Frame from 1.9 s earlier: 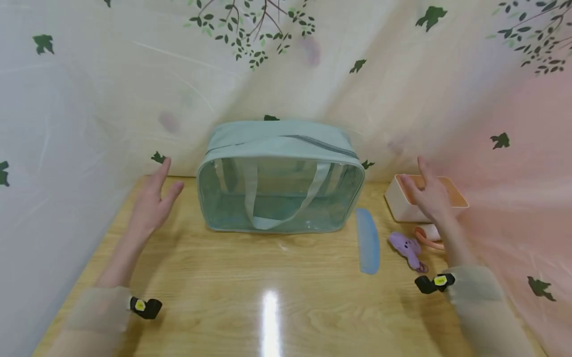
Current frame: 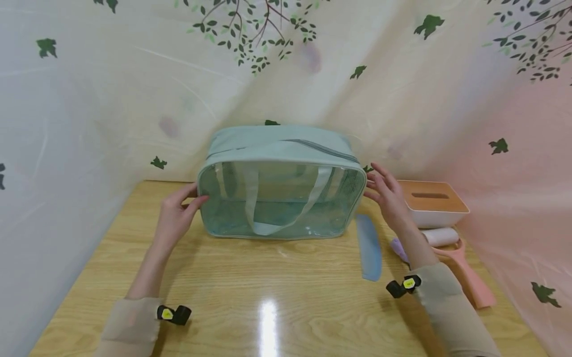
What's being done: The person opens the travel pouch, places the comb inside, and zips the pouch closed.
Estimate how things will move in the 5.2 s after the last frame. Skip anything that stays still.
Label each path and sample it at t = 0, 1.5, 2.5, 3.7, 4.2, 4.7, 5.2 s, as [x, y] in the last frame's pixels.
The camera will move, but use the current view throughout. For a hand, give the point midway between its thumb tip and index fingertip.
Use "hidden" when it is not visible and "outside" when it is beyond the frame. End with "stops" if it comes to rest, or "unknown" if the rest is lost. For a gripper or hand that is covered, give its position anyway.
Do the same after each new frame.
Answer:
right hand: [374, 170] [356, 187] [362, 185] [364, 178] [366, 165] [360, 156] [354, 149]

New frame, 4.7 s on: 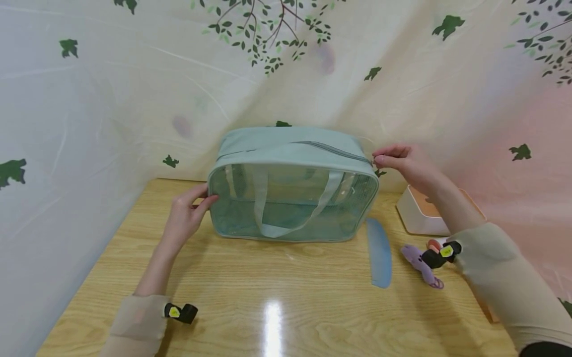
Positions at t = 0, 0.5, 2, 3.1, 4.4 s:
right hand: [373, 159] [367, 152] [331, 133] [301, 128] [262, 130]

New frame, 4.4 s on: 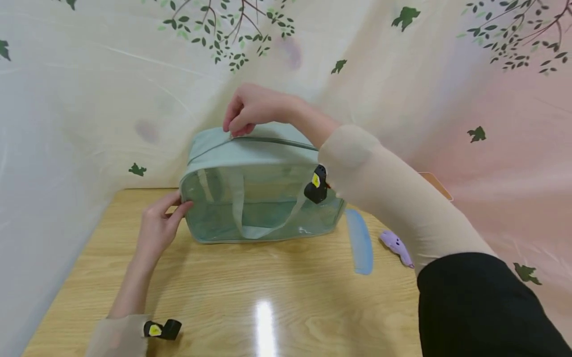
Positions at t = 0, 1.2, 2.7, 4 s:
right hand: [230, 129] [202, 138] [266, 100] [368, 154]

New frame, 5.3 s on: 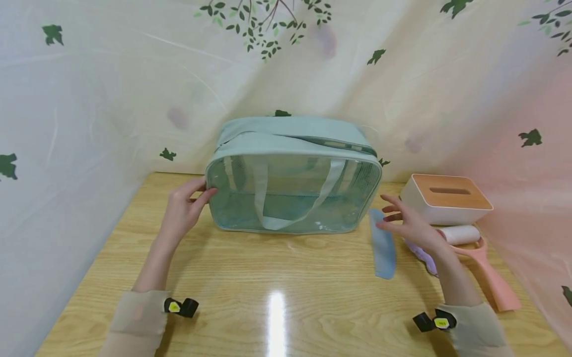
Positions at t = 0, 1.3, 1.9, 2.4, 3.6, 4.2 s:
light blue comb: [383, 244] [383, 244] [382, 242] [384, 239] [397, 215] [404, 204]
right hand: [380, 208] [377, 229] [380, 229] [382, 224] [401, 198] [400, 196]

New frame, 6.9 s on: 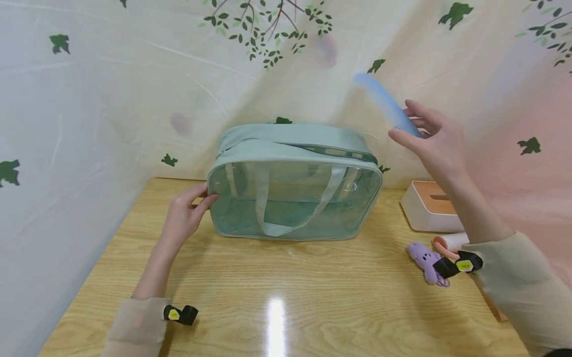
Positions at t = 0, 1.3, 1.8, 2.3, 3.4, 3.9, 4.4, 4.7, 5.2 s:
light blue comb: [392, 109] [331, 102] [319, 116] [314, 130] [308, 136] [306, 140] [304, 144] [303, 147] [297, 180]
right hand: [399, 118] [343, 108] [332, 115] [325, 123] [316, 130] [313, 137] [309, 141] stops

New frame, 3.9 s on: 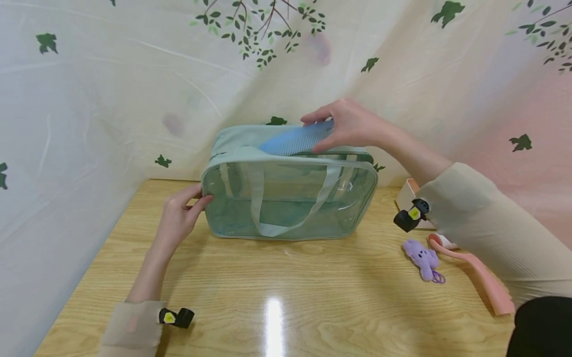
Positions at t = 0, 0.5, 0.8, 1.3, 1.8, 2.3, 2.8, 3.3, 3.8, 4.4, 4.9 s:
light blue comb: [300, 139] [298, 143] [297, 146] [291, 179] [285, 212] stops
right hand: [307, 136] [304, 140] [303, 142] [304, 140] [304, 134] [297, 126] [273, 105] [246, 105] [217, 121] [215, 149] [218, 150]

